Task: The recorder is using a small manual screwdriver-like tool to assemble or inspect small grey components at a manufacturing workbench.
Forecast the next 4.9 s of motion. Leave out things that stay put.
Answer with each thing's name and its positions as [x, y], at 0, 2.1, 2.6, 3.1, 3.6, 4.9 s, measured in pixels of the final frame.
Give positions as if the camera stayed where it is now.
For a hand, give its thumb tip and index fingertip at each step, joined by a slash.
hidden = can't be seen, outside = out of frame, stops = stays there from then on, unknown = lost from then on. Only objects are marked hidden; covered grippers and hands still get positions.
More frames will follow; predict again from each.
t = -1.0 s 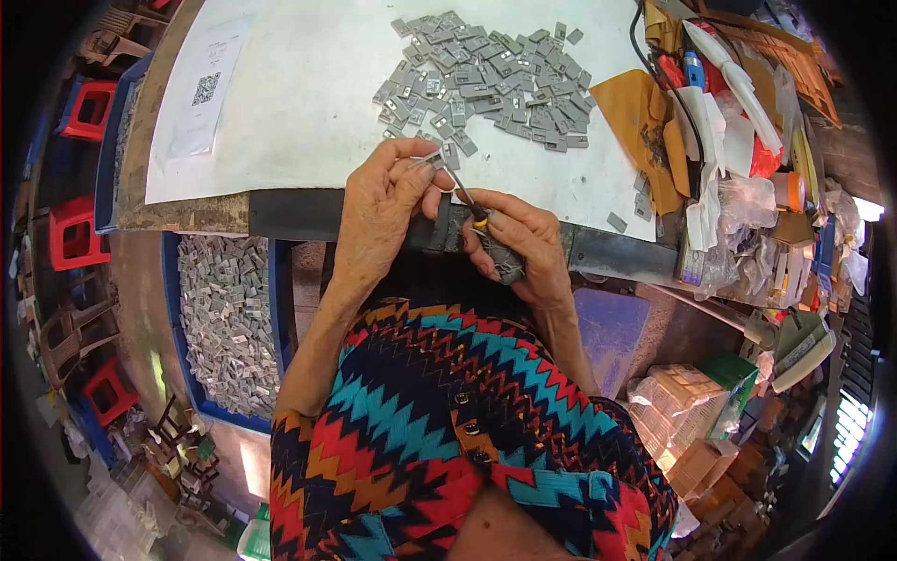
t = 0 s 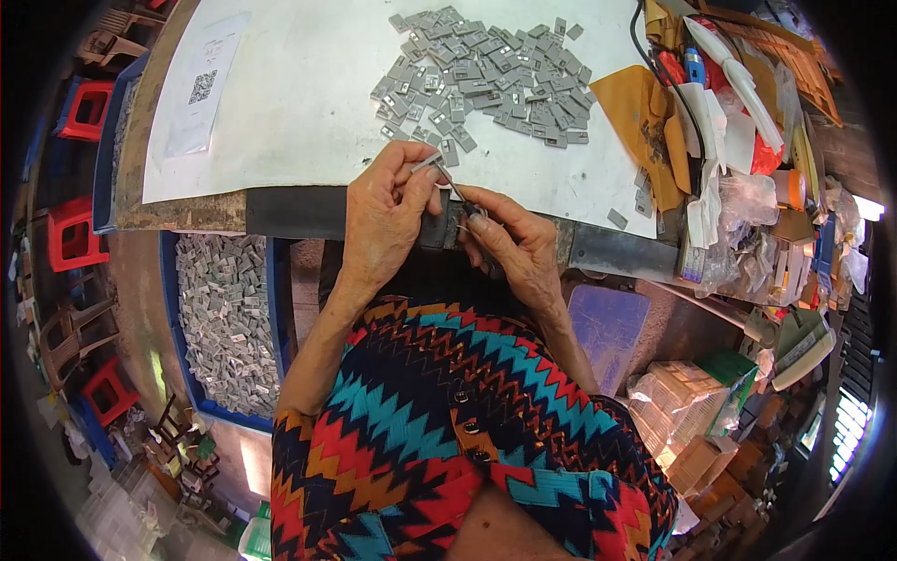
small screwdriver with wrapped handle: [478, 220] hidden [495, 207] [489, 197] [470, 195] [461, 201]
small grey rectangular component: hidden hidden hidden [420, 138] [414, 140] [409, 159]
left hand: [431, 170]/[436, 156] [419, 143]/[424, 134] [439, 149]/[432, 143] [412, 141]/[418, 130] [415, 144]/[421, 128] [413, 162]/[412, 153]

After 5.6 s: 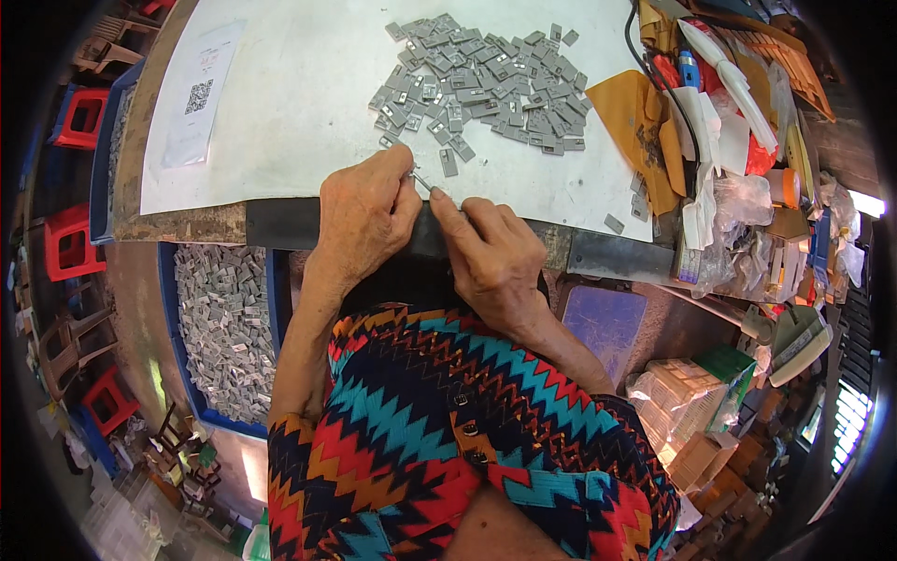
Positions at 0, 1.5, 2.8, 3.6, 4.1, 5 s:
small screwdriver with wrapped handle: [451, 210] [494, 198] [481, 200] [473, 204] [464, 210] [466, 211]
small grey rectangular component: [390, 143] [390, 143] [420, 126] [423, 154] [415, 162] [418, 161]
left hand: [406, 178]/[398, 181] [206, 272]/[203, 263] [414, 135]/[408, 127] [430, 162]/[431, 147] [420, 168]/[419, 154] [425, 169]/[425, 153]
right hand: [455, 235]/[442, 196] [481, 213]/[489, 172] [469, 216]/[476, 173] [462, 218]/[465, 175] [457, 225]/[460, 183] [459, 224]/[461, 184]

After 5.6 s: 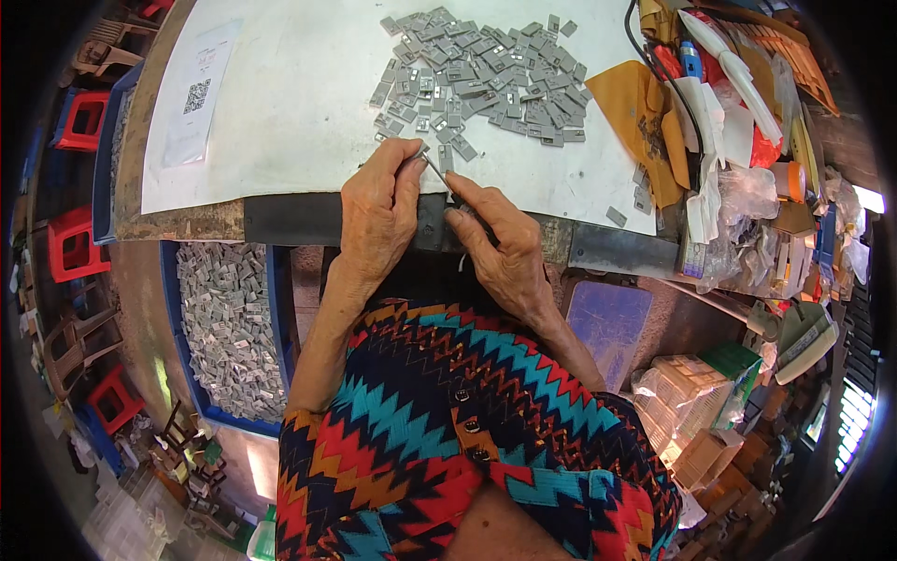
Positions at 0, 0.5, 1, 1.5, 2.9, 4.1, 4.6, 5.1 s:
small screwdriver with wrapped handle: [462, 205] [456, 207] [449, 209] [439, 213] [470, 207] [458, 204] [449, 207] [459, 203]
small grey rectangular component: [415, 156] [414, 157] [413, 162] [393, 169] hidden hidden hidden hidden
small grey rectangular component: hidden hidden hidden hidden [395, 128] [406, 159] [411, 159] [420, 159]
left hand: [416, 163]/[418, 149] [412, 166]/[413, 151] [408, 172]/[410, 156] [391, 172]/[393, 158] [394, 135]/[381, 128] [411, 166]/[411, 160] [409, 169]/[407, 162] [418, 168]/[415, 164]
right hand: [452, 223]/[454, 181] [453, 219]/[450, 179] [445, 224]/[441, 191] [435, 224]/[425, 199] [466, 225]/[461, 192] [457, 223]/[446, 181] stops

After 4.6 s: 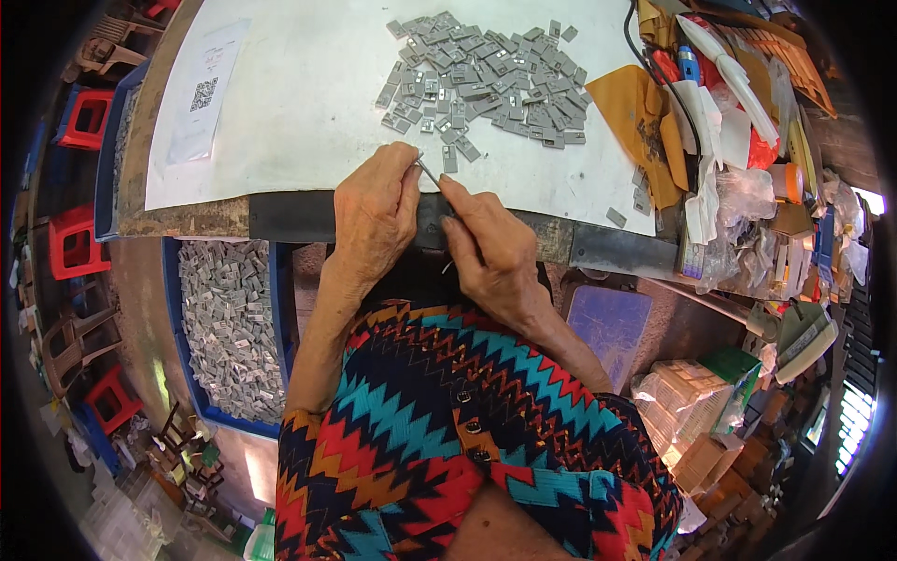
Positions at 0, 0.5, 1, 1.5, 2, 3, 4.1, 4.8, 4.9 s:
small screwdriver with wrapped handle: [453, 206] [462, 203] [508, 210] [514, 206] [518, 197] [470, 205] [466, 208] [455, 212] [445, 213]
small grey rectangular component: [450, 158] [450, 158] [450, 158] hidden hidden [419, 158] [425, 169] [407, 172] [398, 167]
left hand: [414, 168]/[413, 162] [422, 168]/[420, 164] [444, 155]/[426, 153] [462, 159]/[434, 148] [458, 162]/[450, 147] [434, 163]/[436, 151] [425, 175]/[428, 156] [410, 172]/[412, 153] [402, 174]/[404, 155]
right hand: [451, 225]/[449, 183] [464, 214]/[453, 185] [504, 229]/[504, 195] [509, 224]/[511, 192] [513, 214]/[516, 180] [469, 221]/[464, 182] [464, 228]/[461, 187] [456, 212]/[434, 191] [445, 213]/[425, 193]

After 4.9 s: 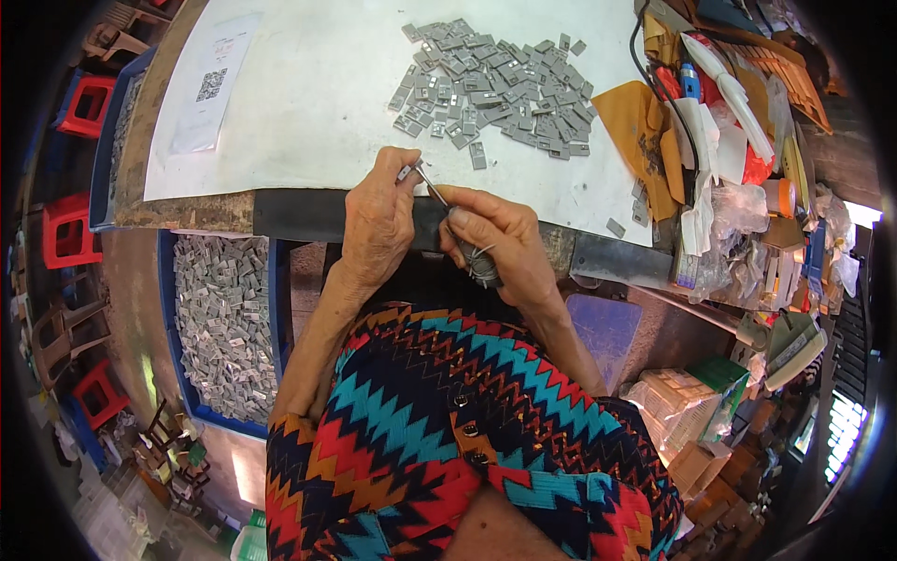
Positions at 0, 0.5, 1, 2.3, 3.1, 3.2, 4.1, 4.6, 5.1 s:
small screwdriver with wrapped handle: [454, 217] [453, 216] [472, 215] [485, 218] [467, 231] [477, 229] [541, 229] [537, 229] [510, 214]
small grey rectangular component: [408, 170] [413, 177] [418, 160] [438, 159] [325, 179] [272, 207] hidden hidden hidden
small grey rectangular component: [478, 156] [478, 156] [478, 156] [478, 156] [478, 156] [478, 156] [478, 156] [465, 153] [451, 150]
left hand: [412, 178]/[415, 158] [416, 179]/[420, 162] [424, 164]/[426, 144] [441, 163]/[448, 147] [334, 183]/[349, 167] [281, 210]/[290, 194] [481, 163]/[467, 153] [459, 166]/[467, 155] [452, 156]/[453, 153]
right hand: [455, 218]/[435, 197] [452, 228]/[439, 203] [491, 196]/[444, 178] [501, 192]/[458, 183] [476, 231]/[440, 214] [483, 230]/[450, 213] [553, 228]/[521, 204] [554, 225]/[515, 204] [506, 230]/[497, 183]

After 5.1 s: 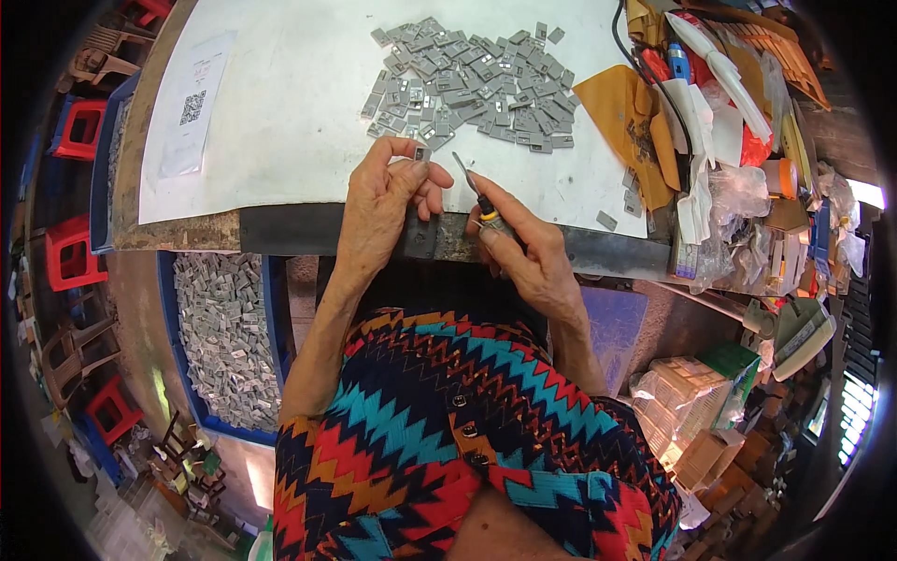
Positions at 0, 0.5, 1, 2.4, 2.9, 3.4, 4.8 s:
small screwdriver with wrapped handle: [488, 215] [464, 211] [470, 212] [443, 211] [499, 222] [506, 217] [457, 209]
small grey rectangular component: [421, 156] [421, 161] [428, 164] [389, 152] hidden hidden hidden
left hand: [424, 161]/[426, 157] [422, 164]/[425, 161] [425, 167]/[428, 163] [388, 159]/[393, 146] [444, 117]/[428, 111] [431, 121]/[430, 103] [408, 165]/[407, 153]
right hand: [484, 232]/[472, 184] [464, 230]/[453, 186] [472, 234]/[461, 188] [440, 224]/[426, 185] [494, 233]/[485, 198] [501, 231]/[494, 194] [452, 223]/[443, 181]

